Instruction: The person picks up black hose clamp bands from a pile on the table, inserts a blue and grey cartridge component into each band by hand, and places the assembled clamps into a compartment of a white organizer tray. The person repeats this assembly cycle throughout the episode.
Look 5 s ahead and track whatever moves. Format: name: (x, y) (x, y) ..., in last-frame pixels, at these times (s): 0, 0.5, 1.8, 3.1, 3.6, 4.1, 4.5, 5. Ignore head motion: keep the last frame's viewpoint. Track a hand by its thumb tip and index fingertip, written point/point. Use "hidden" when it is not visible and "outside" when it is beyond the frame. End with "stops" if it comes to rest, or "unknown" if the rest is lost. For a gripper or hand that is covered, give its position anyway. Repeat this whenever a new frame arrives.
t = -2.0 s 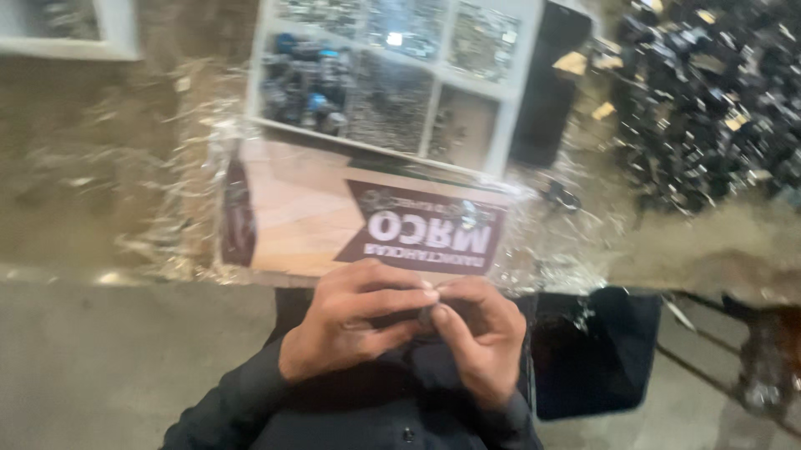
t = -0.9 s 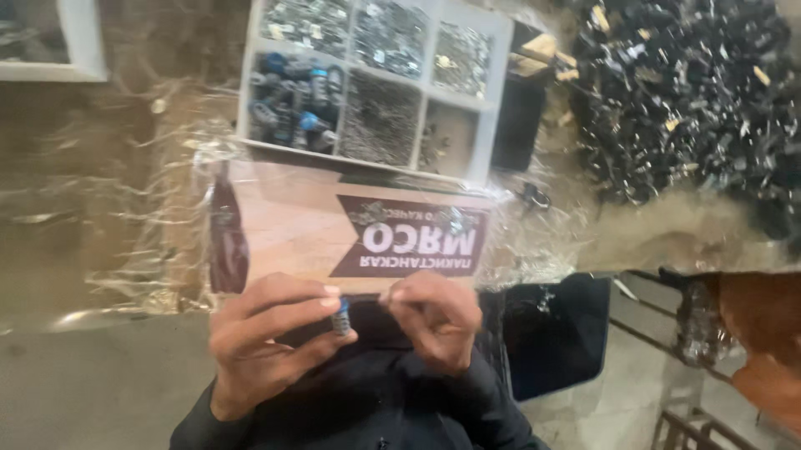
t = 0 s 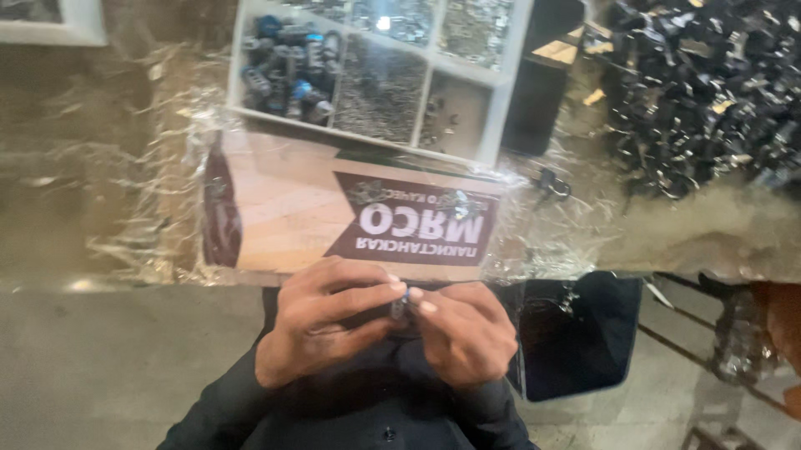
grey lock cylinder with blue cap: (400, 306) (417, 315) (370, 305) (363, 315) (325, 285) (353, 294) (372, 303) (390, 307)
left hand: (393, 321)/(398, 289) (408, 326)/(413, 310) (374, 322)/(362, 289) (363, 332)/(356, 296) (334, 304)/(315, 265) (358, 315)/(344, 278) (374, 318)/(365, 283) (384, 327)/(385, 287)
right hand: (421, 297)/(424, 299) (418, 323)/(429, 294) (402, 279)/(411, 271) (402, 278)/(417, 267) (411, 255)/(450, 219) (410, 285)/(440, 247) (437, 291)/(443, 289) (408, 326)/(412, 324)

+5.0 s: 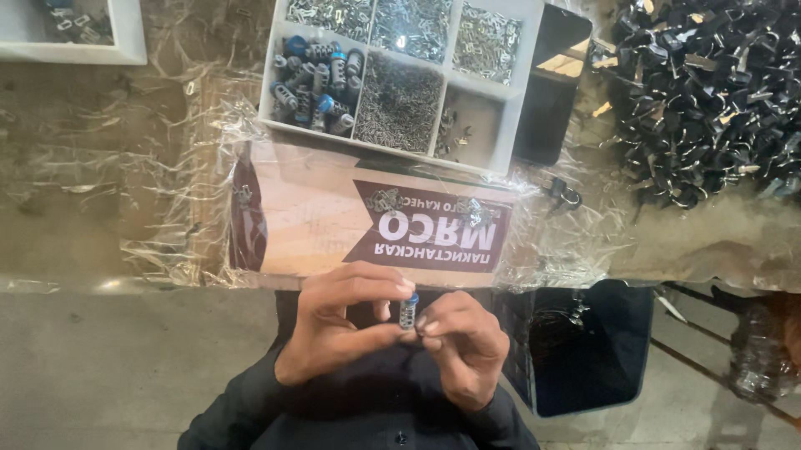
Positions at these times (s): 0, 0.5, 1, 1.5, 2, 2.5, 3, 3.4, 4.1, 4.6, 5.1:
grey lock cylinder with blue cap: (408, 311) (404, 304) (416, 307) (421, 307) (418, 318) (415, 307) (421, 315) (420, 317) (423, 317) (430, 318) (430, 320)
left hand: (403, 331)/(403, 291) (397, 325)/(401, 283) (408, 329)/(410, 287) (415, 329)/(418, 288) (411, 337)/(416, 299) (409, 330)/(413, 290) (416, 334)/(419, 295) (415, 337)/(418, 299) (417, 339)/(422, 300) (424, 338)/(429, 301) (420, 336)/(429, 300)
right hand: (425, 331)/(429, 328) (410, 339)/(412, 327) (421, 319)/(430, 311) (428, 315)/(435, 308) (434, 301)/(436, 283) (416, 274)/(465, 229) (418, 285)/(470, 237) (416, 283)/(459, 238) (419, 284)/(457, 238) (470, 315)/(485, 316) (436, 327)/(445, 324)

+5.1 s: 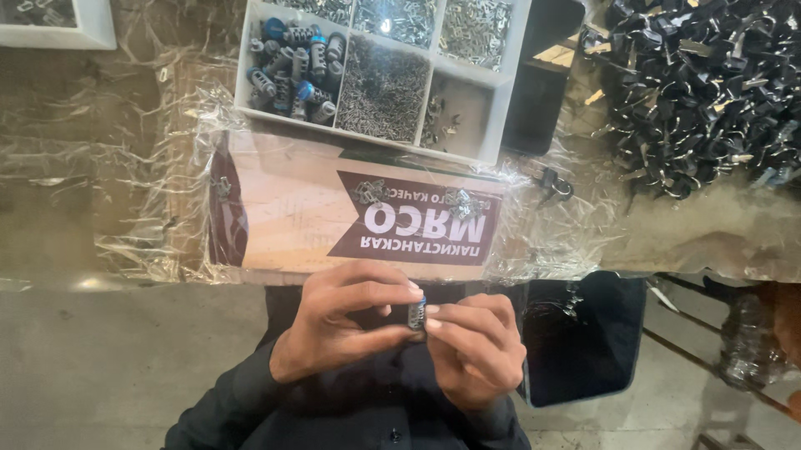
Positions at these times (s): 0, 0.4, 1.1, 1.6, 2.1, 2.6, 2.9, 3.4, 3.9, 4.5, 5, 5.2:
grey lock cylinder with blue cap: (417, 314) (410, 320) (202, 283) (322, 280) (355, 285) (387, 280) (414, 277) (407, 260) (438, 268) (432, 282) (400, 274) (383, 275)
black-headed keys on a ring: (554, 183) (554, 183) (554, 183) (554, 183) (554, 183) (554, 183) (554, 183) (559, 175) (475, 275) (468, 277) (431, 271) (416, 273)
left hand: (407, 330)/(415, 294) (402, 339)/(409, 303) (230, 307)/(181, 267) (323, 303)/(310, 259) (357, 307)/(347, 265) (382, 298)/(373, 260) (387, 301)/(407, 265) (396, 268)/(404, 247) (427, 276)/(437, 256) (420, 288)/(427, 269) (393, 286)/(386, 264) (377, 286)/(371, 264)
right hand: (424, 321)/(432, 318) (419, 325)/(424, 298) (236, 247)/(244, 178) (358, 294)/(363, 286) (367, 284)/(372, 283) (408, 283)/(411, 254) (410, 283)/(420, 270) (555, 180)/(567, 167) (476, 280)/(484, 267) (464, 277)/(465, 264) (426, 275)/(427, 258) (415, 282)/(415, 260)

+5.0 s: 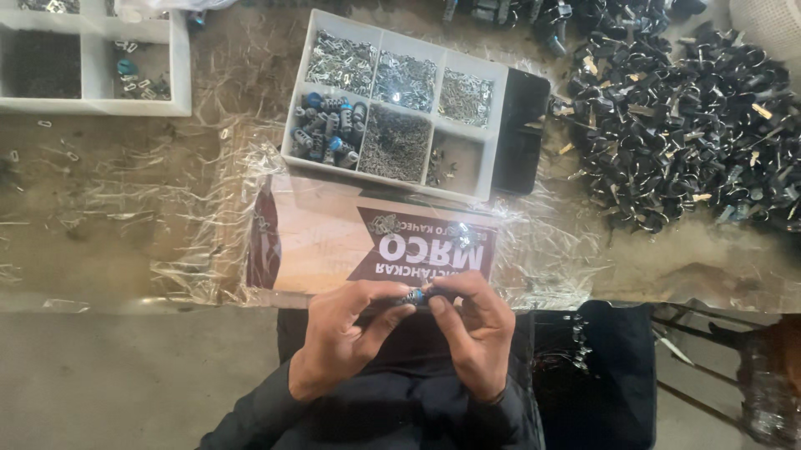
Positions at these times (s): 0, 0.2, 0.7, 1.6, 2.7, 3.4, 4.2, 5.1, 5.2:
grey lock cylinder with blue cap: (412, 297) (397, 298) (387, 301) (392, 300) (288, 281) (381, 287) (383, 291) (365, 281) (366, 280)
black-headed keys on a ring: (439, 296) (426, 297) (412, 295) (418, 296) (483, 277) (421, 269) (408, 261) stops
left hand: (406, 307)/(400, 287) (392, 308)/(387, 287) (379, 310)/(378, 287) (382, 309)/(383, 287) (304, 287)/(295, 270) (380, 298)/(376, 275) (378, 304)/(379, 271) (361, 292)/(355, 260) (363, 293)/(355, 262)
right hand: (435, 299)/(435, 283) (426, 304)/(425, 285) (411, 288)/(405, 283) (410, 306)/(413, 283) (478, 282)/(487, 265) (413, 269)/(419, 256) (396, 307)/(388, 287) (391, 283)/(393, 266) (388, 286)/(393, 265)

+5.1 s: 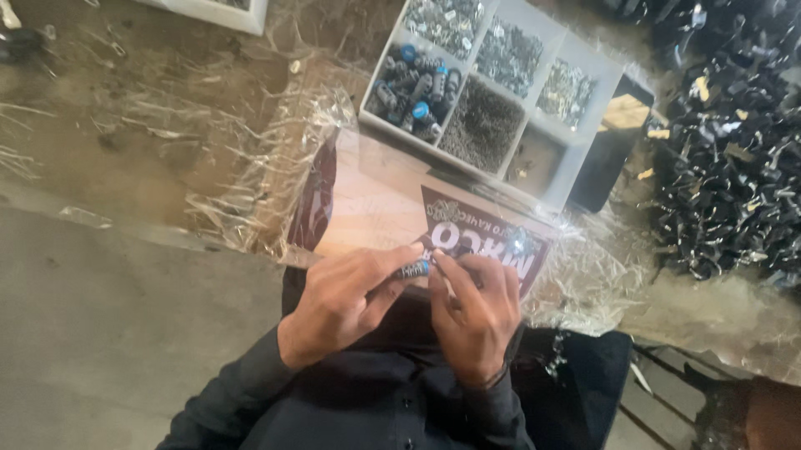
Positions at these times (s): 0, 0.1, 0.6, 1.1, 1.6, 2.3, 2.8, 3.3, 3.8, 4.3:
grey lock cylinder with blue cap: (416, 269) (418, 269) (425, 275) (421, 275) (396, 260) (427, 295) (302, 254) (319, 250) (390, 294) (397, 297)
left hand: (405, 278)/(413, 245) (409, 279)/(414, 248) (403, 289)/(426, 254) (400, 286)/(419, 254) (392, 269)/(398, 234) (416, 315)/(425, 277) (311, 273)/(295, 237) (329, 264)/(311, 233) (389, 309)/(386, 272) (397, 313)/(399, 277)
right hand: (433, 273)/(442, 257) (433, 277)/(447, 258) (427, 295)/(424, 282) (427, 293)/(424, 282) (446, 280)/(452, 270) (443, 292)/(440, 279) (335, 252)/(351, 215) (382, 282)/(378, 270) (402, 308)/(404, 297) (406, 309)/(410, 297)

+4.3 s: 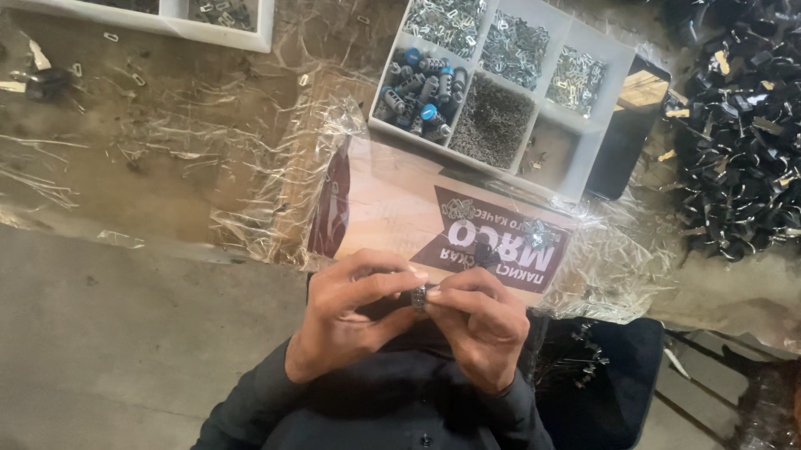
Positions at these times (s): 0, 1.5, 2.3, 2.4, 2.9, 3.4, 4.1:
grey lock cylinder with blue cap: (419, 297) (432, 291) (437, 296) (439, 299) (444, 306) (442, 297) (387, 293)
black-headed keys on a ring: (482, 256) (488, 292) (466, 290) (466, 294) (469, 302) (465, 294) (512, 307)
left hand: (420, 313)/(420, 277) (424, 296)/(433, 273) (435, 308)/(429, 271) (438, 307)/(435, 275) (434, 316)/(439, 296) (432, 312)/(438, 287) (379, 292)/(394, 285)
right hand: (429, 308)/(432, 296) (481, 296)/(485, 276) (454, 298)/(465, 282) (455, 302)/(467, 287) (461, 307)/(467, 286) (463, 299)/(464, 281) (517, 306)/(533, 293)

